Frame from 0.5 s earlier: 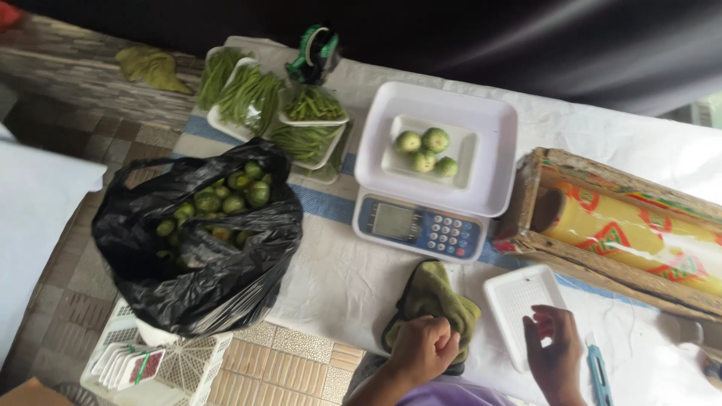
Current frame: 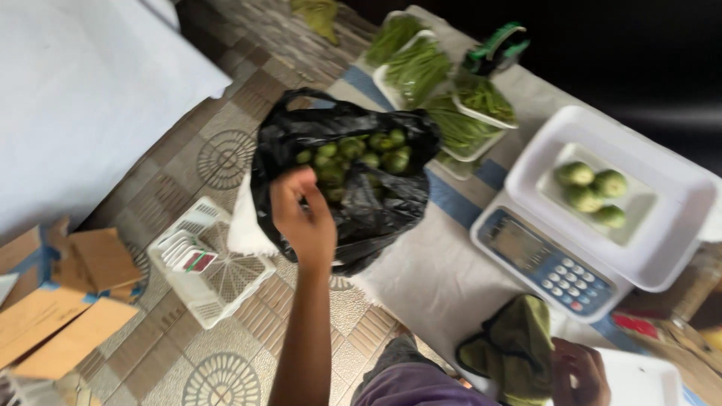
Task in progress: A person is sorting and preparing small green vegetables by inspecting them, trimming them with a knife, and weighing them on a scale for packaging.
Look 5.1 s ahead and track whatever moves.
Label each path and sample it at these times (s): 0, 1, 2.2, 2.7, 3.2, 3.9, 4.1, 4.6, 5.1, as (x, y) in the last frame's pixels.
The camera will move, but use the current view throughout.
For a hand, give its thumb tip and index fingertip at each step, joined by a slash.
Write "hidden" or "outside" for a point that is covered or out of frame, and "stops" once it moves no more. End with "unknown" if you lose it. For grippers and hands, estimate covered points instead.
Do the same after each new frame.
small round green eggplant with dark stem: hidden (325, 159) (495, 286) (530, 303) (328, 156) hidden hidden hidden hidden
small round green eggplant: hidden hidden hidden hidden hidden (401, 141) (401, 135) (475, 189) (520, 249)
left hand: (312, 188)/(319, 179) (335, 161)/(322, 156) (493, 310)/(495, 267) (529, 326)/(530, 286) (334, 161)/(325, 145) (383, 148)/(392, 149) (399, 141)/(404, 127) (458, 198)/(481, 175) (514, 281)/(523, 211)
right hand: (562, 359)/(556, 343) (507, 332)/(506, 328) (535, 376)/(545, 361) (541, 387)/(545, 374) (543, 381)/(557, 358) (539, 374)/(556, 352) (539, 371)/(555, 350) (538, 367)/(550, 347) (544, 372)/(553, 353)

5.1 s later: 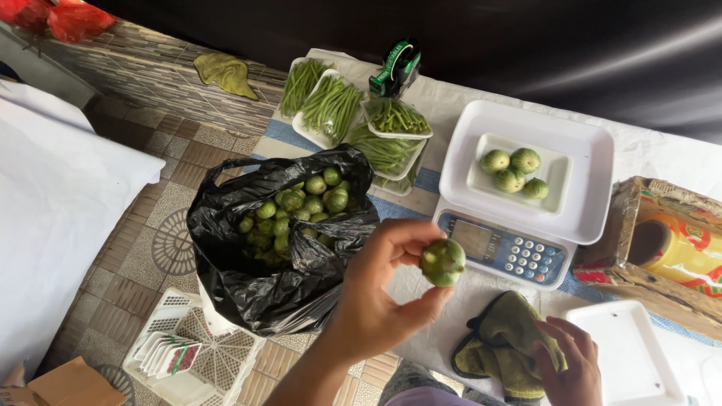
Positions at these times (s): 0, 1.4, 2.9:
olive green cloth: (503, 342) (503, 342) (511, 311)
left hand: (449, 293)/(432, 226) (341, 180)/(329, 184) (534, 335)/(533, 301)
right hand: (537, 348)/(538, 325) (525, 340)/(524, 319) (552, 336)/(553, 335)

